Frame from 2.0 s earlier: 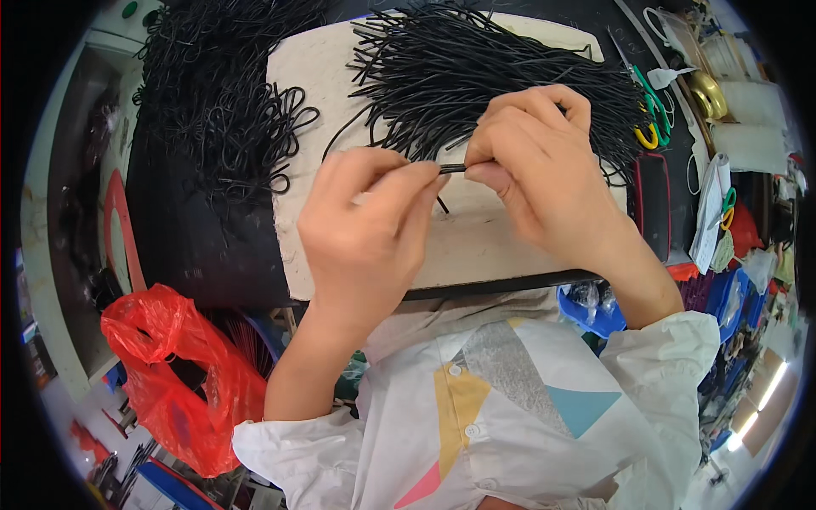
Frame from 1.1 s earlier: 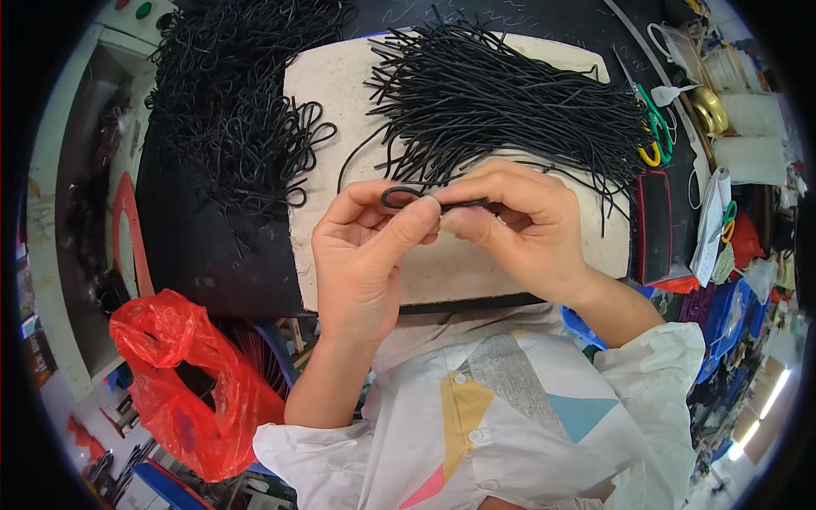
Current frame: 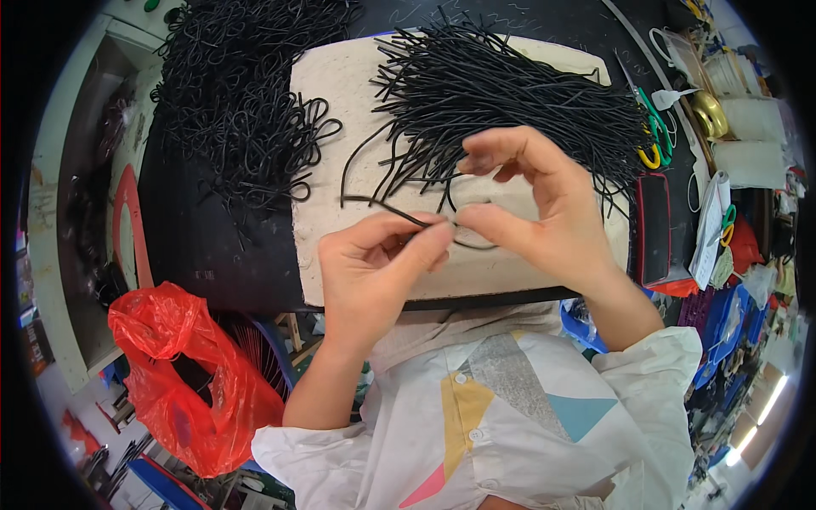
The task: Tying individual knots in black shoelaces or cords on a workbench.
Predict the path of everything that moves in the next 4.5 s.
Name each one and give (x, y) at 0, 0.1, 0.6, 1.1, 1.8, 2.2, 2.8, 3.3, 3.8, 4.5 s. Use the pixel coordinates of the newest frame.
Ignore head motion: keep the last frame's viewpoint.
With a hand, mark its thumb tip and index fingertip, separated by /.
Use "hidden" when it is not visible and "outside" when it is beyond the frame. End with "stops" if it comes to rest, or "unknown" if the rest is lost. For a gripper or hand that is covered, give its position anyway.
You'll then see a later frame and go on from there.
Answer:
black cord: (436, 229) (457, 252) (443, 201) (470, 247) (465, 274) (463, 262) (455, 230) (466, 244) (460, 263) (456, 260)
left hand: (447, 240)/(443, 223) (462, 258)/(457, 250) (417, 215)/(421, 201) (465, 258)/(465, 242) (451, 276)/(450, 267) (453, 269)/(452, 252) (434, 245)/(433, 234) (443, 256)/(445, 241) (443, 251)/(446, 242) (442, 261)/(443, 247)
right hand: (469, 208)/(472, 165) (462, 217)/(452, 158) (476, 236)/(480, 232) (474, 234)/(473, 231) (475, 263)/(470, 259) (474, 253)/(469, 245) (489, 240)/(480, 230) (485, 227)/(475, 209) (483, 251)/(472, 216) (484, 249)/(481, 237)

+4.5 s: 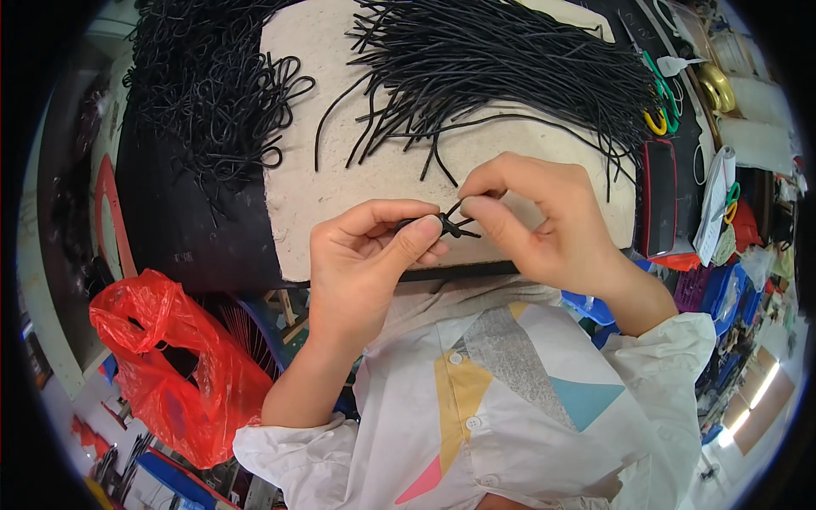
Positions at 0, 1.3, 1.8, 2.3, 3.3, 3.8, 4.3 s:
black cord: (447, 224) (430, 221) (456, 209) (454, 216) (470, 262) hidden hidden
black cord: (515, 116) (515, 116) (515, 116) (515, 116) (515, 116) (480, 127) (442, 155)
left hand: (431, 226)/(432, 209) (380, 194)/(394, 208) (427, 206)/(423, 183) (439, 225)/(439, 197) (470, 276)/(464, 273) (379, 157)/(381, 120) (415, 158)/(410, 140)
right hand: (480, 211)/(476, 197) (463, 236)/(482, 232) (492, 194)/(474, 193) (483, 193)/(470, 185) (472, 241)/(477, 262) (499, 134)/(497, 125) (474, 176)/(463, 151)

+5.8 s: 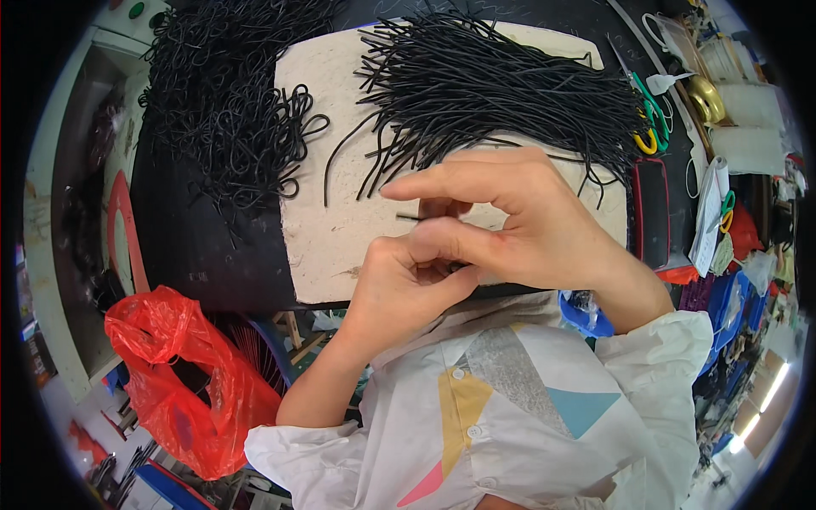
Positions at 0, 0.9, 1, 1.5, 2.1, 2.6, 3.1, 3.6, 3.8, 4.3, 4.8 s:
black cord: (449, 265) (460, 245) (460, 243) (455, 239) (447, 240) (452, 255) (448, 253) (437, 245) (439, 239) (436, 236) (424, 243)
left hand: (470, 272)/(471, 260) (451, 259)/(453, 240) (449, 257)/(450, 237) (441, 263)/(429, 248) (424, 256)/(429, 241) (430, 250)/(437, 245) (432, 252)/(435, 241) (424, 246)/(426, 233) (423, 239)/(425, 227) (416, 231)/(423, 225) (394, 226)/(408, 231)
right hand: (435, 233)/(409, 187) (469, 239)/(463, 228) (469, 234)/(462, 225) (477, 237)/(464, 232) (477, 219)/(470, 217) (472, 236)/(460, 214) (468, 241)/(457, 224) (465, 234)/(459, 225) (457, 252)/(458, 236) (458, 247)/(463, 238) (461, 257)/(465, 257)

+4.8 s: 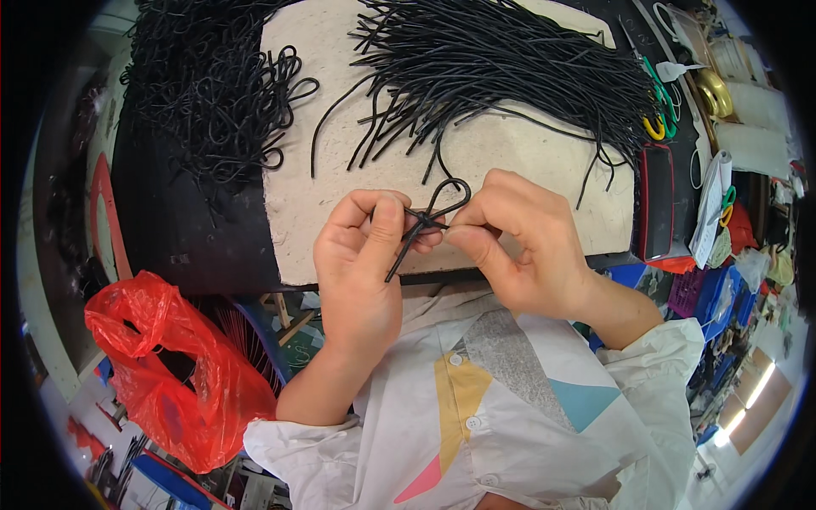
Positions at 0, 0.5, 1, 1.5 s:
black cord: (425, 219) (443, 215) (458, 228) (440, 212)
left hand: (390, 199)/(405, 205) (430, 213)/(437, 203) (442, 246)/(451, 226) (420, 238)/(421, 202)
right hand: (464, 236)/(469, 236) (472, 214)/(463, 205) (481, 192)/(467, 211) (501, 163)/(465, 192)

